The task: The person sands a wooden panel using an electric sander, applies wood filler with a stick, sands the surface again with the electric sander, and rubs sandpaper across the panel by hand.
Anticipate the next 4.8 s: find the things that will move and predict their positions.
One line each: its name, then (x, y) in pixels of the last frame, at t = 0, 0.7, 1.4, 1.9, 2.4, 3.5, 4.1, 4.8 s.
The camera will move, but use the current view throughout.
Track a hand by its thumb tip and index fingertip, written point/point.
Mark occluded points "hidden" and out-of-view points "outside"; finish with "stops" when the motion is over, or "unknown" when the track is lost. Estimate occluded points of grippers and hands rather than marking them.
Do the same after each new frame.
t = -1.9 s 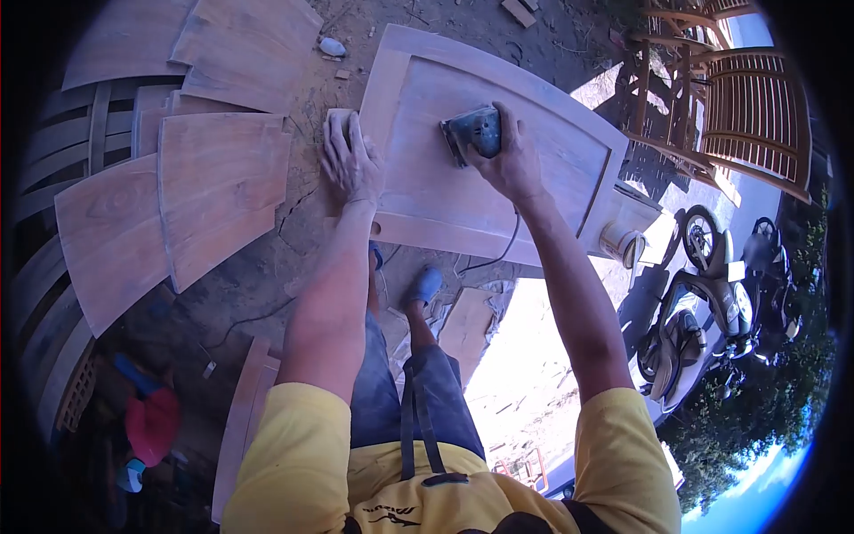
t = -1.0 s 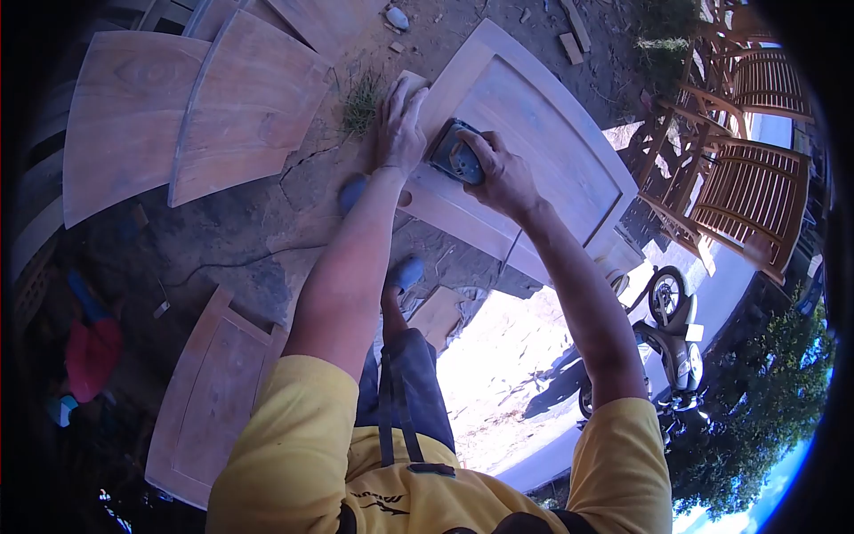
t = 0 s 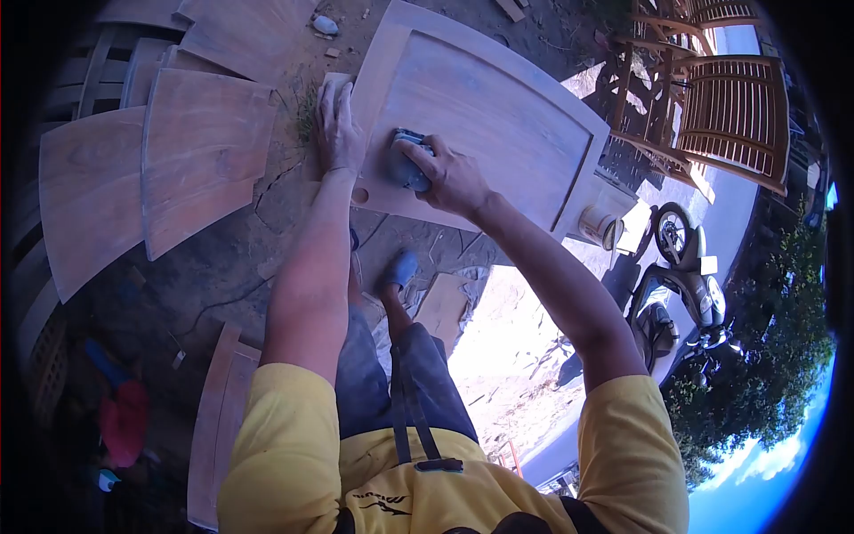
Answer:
teal electric palm sander: (410, 158) (564, 171) (559, 135) (515, 119) (567, 193) (541, 189) (560, 208) (513, 190)
left hand: (351, 109)/(350, 83) (389, 112)/(379, 76) (381, 111)/(377, 76) (380, 111)/(375, 75) (380, 110)/(374, 75) (376, 106)/(374, 77) (454, 167)/(449, 131) (386, 278)/(360, 254)
right hand: (423, 193)/(400, 142) (563, 176)/(591, 176) (554, 142)/(585, 131) (499, 129)/(538, 110) (562, 193)/(593, 185) (535, 194)/(570, 182) (554, 210)/(588, 201) (508, 206)/(543, 172)

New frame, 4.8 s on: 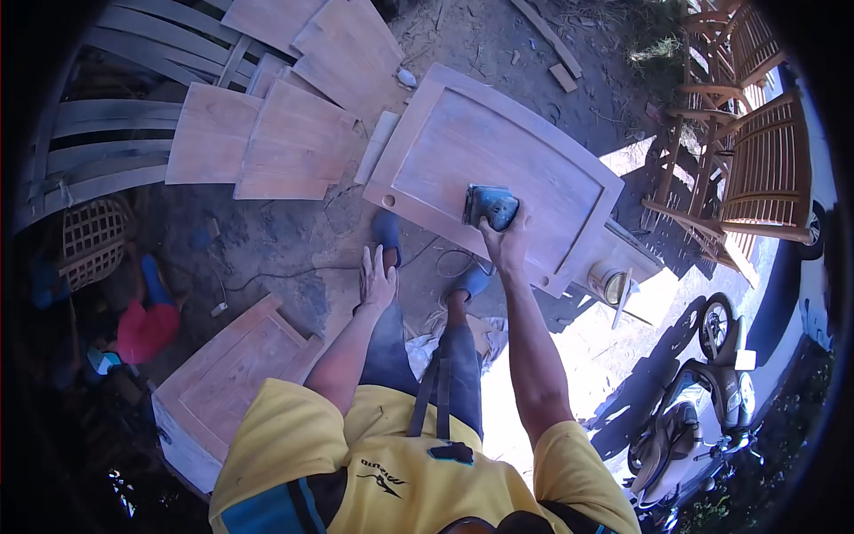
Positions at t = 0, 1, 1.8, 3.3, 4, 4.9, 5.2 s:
teal electric palm sander: (491, 207) (543, 393) (542, 394) (311, 240) (309, 230) hidden hidden
left hand: (392, 268)/(378, 243) outside/(608, 504) (486, 450)/(518, 423) (319, 249)/(303, 236) (306, 233)/(290, 224) (317, 239)/(300, 227) (326, 247)/(308, 236)
right hand: (485, 219)/(520, 196) (532, 394)/(564, 393) (528, 397)/(573, 389) (477, 403)/(486, 400) (495, 365)/(502, 365) (527, 325)/(533, 322) (535, 310)/(540, 306)

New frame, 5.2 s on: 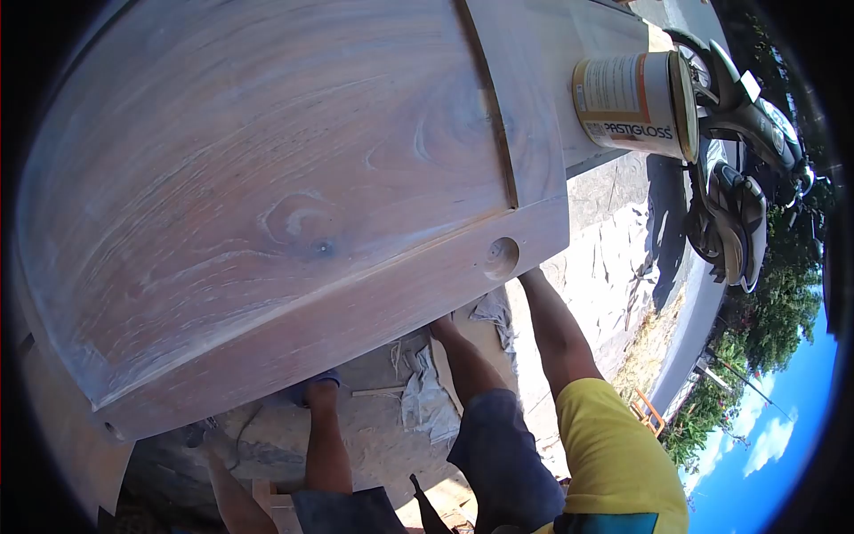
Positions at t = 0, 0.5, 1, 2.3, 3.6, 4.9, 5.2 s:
left hand: (220, 421)/(198, 430) (290, 383)/(265, 381) (347, 373)/(324, 367) outside unknown
right hand: (503, 235)/(506, 223) (498, 221)/(503, 211) (544, 237)/(546, 237) (432, 477)/(449, 484) (234, 533)/(232, 516) (248, 529)/(242, 524) (255, 524)/(250, 523)

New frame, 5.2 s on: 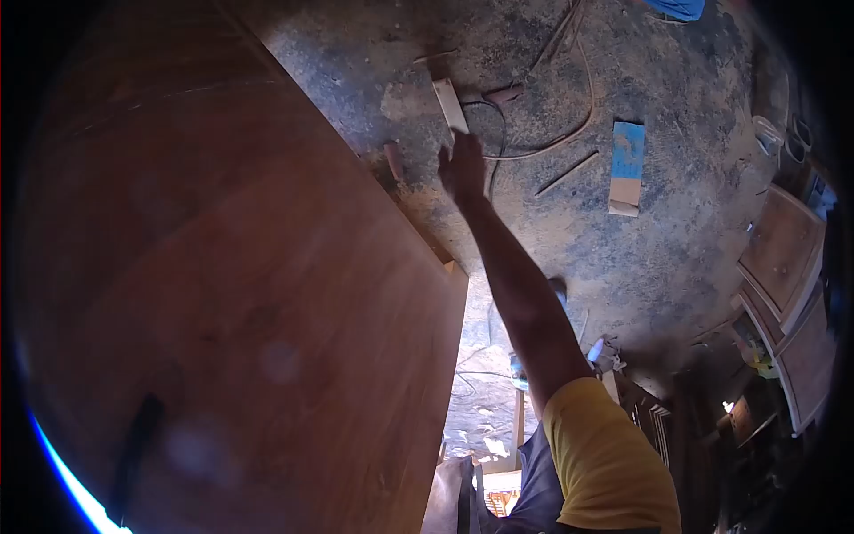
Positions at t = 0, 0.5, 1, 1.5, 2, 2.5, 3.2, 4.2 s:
small blue and brown sandpaper roll: (394, 160) (394, 160) (394, 160) (414, 164) (567, 290) (606, 330) (624, 360) (709, 170)
left hand: (292, 498)/(264, 477) (294, 483)/(271, 467) (288, 493)/(266, 478) (296, 500)/(274, 485) (294, 489)/(266, 468) (281, 506)/(247, 481) outside (596, 459)/(577, 448)
right hand: (443, 147)/(454, 127) (514, 109)/(513, 95) (405, 187)/(394, 170) (418, 166)/(427, 150) (577, 295)/(580, 293) (627, 344)/(624, 346) (640, 378)/(641, 372) (754, 152)/(754, 149)

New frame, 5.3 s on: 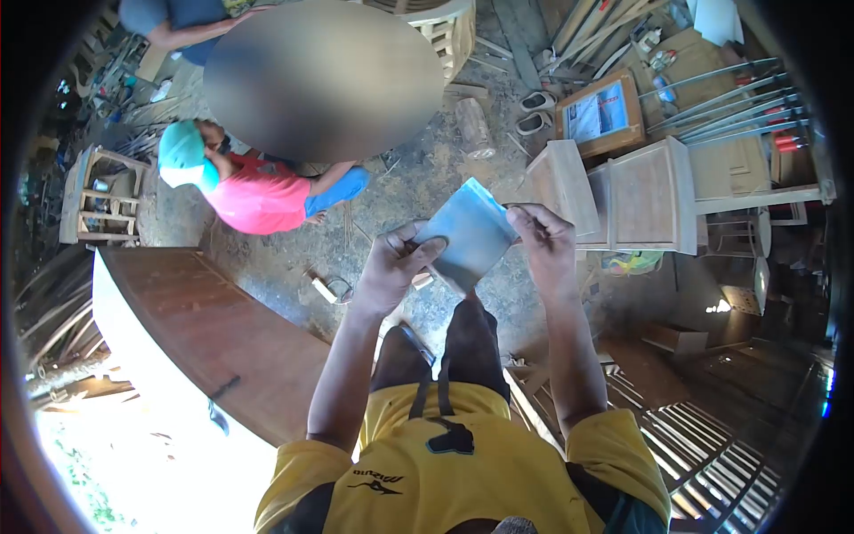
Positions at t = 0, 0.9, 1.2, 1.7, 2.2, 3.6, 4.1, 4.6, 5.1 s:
folded sandpaper sheet: (467, 235) (317, 395) (262, 468) outside outside outside outside outside outside
left hand: (439, 244)/(447, 234) (248, 383)/(265, 341) (266, 479)/(272, 440) outside outside outside outside outside outside
right hand: (508, 217)/(507, 206) (363, 413)/(340, 404) (290, 471)/(261, 473) unknown

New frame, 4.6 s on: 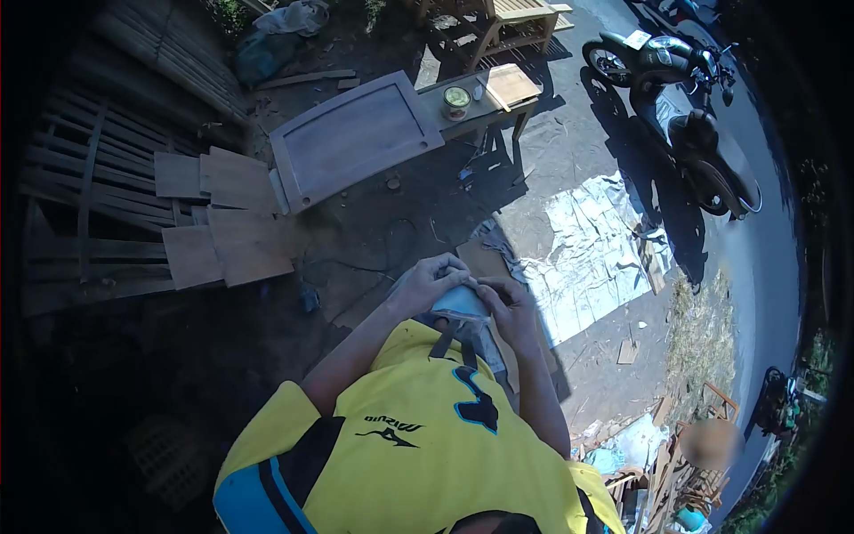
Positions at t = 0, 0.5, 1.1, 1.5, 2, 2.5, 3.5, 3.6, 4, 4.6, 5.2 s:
folded sandpaper sheet: (460, 300) (390, 236) (362, 151) (372, 143) (349, 167) (334, 178) (384, 153) (350, 169) (400, 146) (329, 178) (299, 172)
left hand: (465, 272)/(467, 271) (370, 229)/(368, 220) (154, 146)/(168, 130) (284, 171)/(277, 171) (285, 170)/(278, 163) unknown
right hand: (484, 287)/(484, 280) (399, 225)/(393, 234) (359, 140)/(358, 148) (376, 144)/(372, 141) (353, 163)/(348, 162) (343, 177)/(333, 174) (390, 152)/(384, 150) (361, 166)/(351, 165) (407, 144)/(400, 142) (332, 177)/(328, 175) (305, 172)/(299, 169)

